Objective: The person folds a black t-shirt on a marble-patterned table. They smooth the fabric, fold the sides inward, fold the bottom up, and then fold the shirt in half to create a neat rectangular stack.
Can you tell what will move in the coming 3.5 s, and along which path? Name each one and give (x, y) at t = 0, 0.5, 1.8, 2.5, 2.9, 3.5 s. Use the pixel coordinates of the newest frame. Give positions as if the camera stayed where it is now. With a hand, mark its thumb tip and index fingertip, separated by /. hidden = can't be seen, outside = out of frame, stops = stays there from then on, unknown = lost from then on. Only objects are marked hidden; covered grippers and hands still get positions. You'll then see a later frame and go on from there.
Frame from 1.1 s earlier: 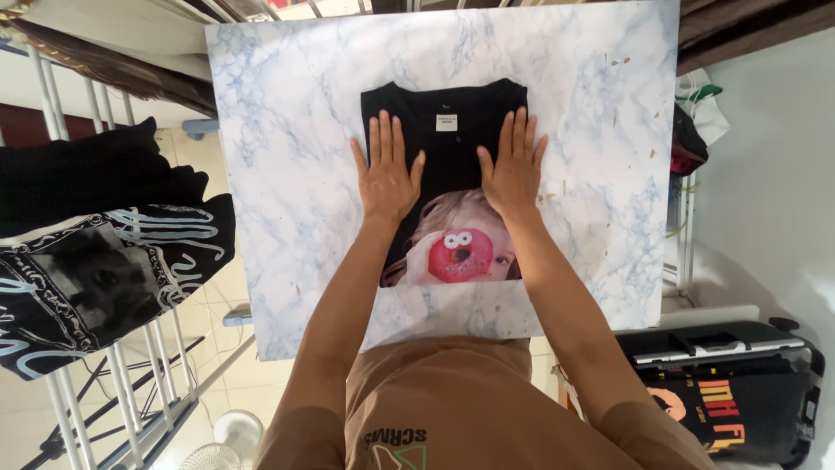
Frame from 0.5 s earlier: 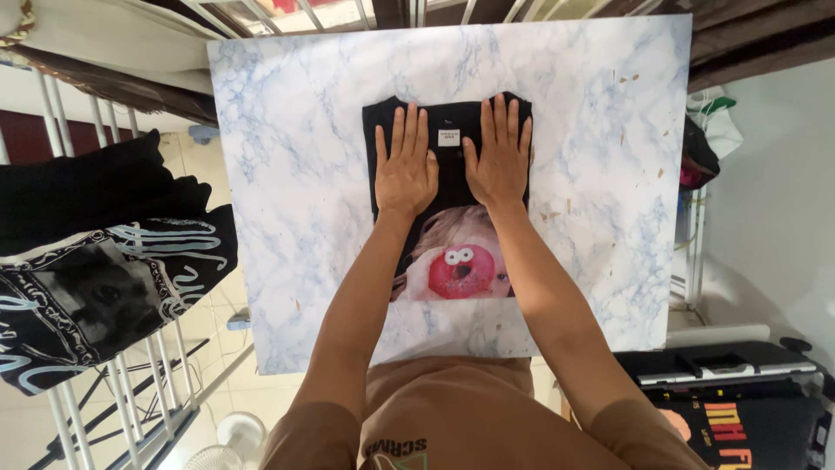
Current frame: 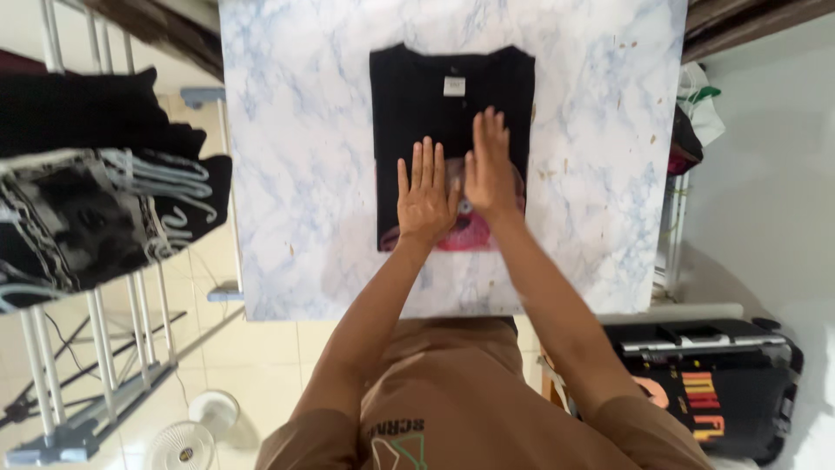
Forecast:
folded black t-shirt with pink donut print: (451, 151) (451, 151) (443, 178) (463, 189) (468, 186) (476, 180)
left hand: (458, 181)/(436, 143) (408, 267)/(383, 229) (368, 234)/(359, 238) (402, 117)/(386, 115) (408, 94)/(392, 82) (464, 150)/(438, 110)
right hand: (470, 155)/(482, 117) (469, 249)/(499, 218) (504, 258)/(512, 263) (533, 130)/(549, 124) (541, 109)/(551, 104) (498, 117)/(528, 79)

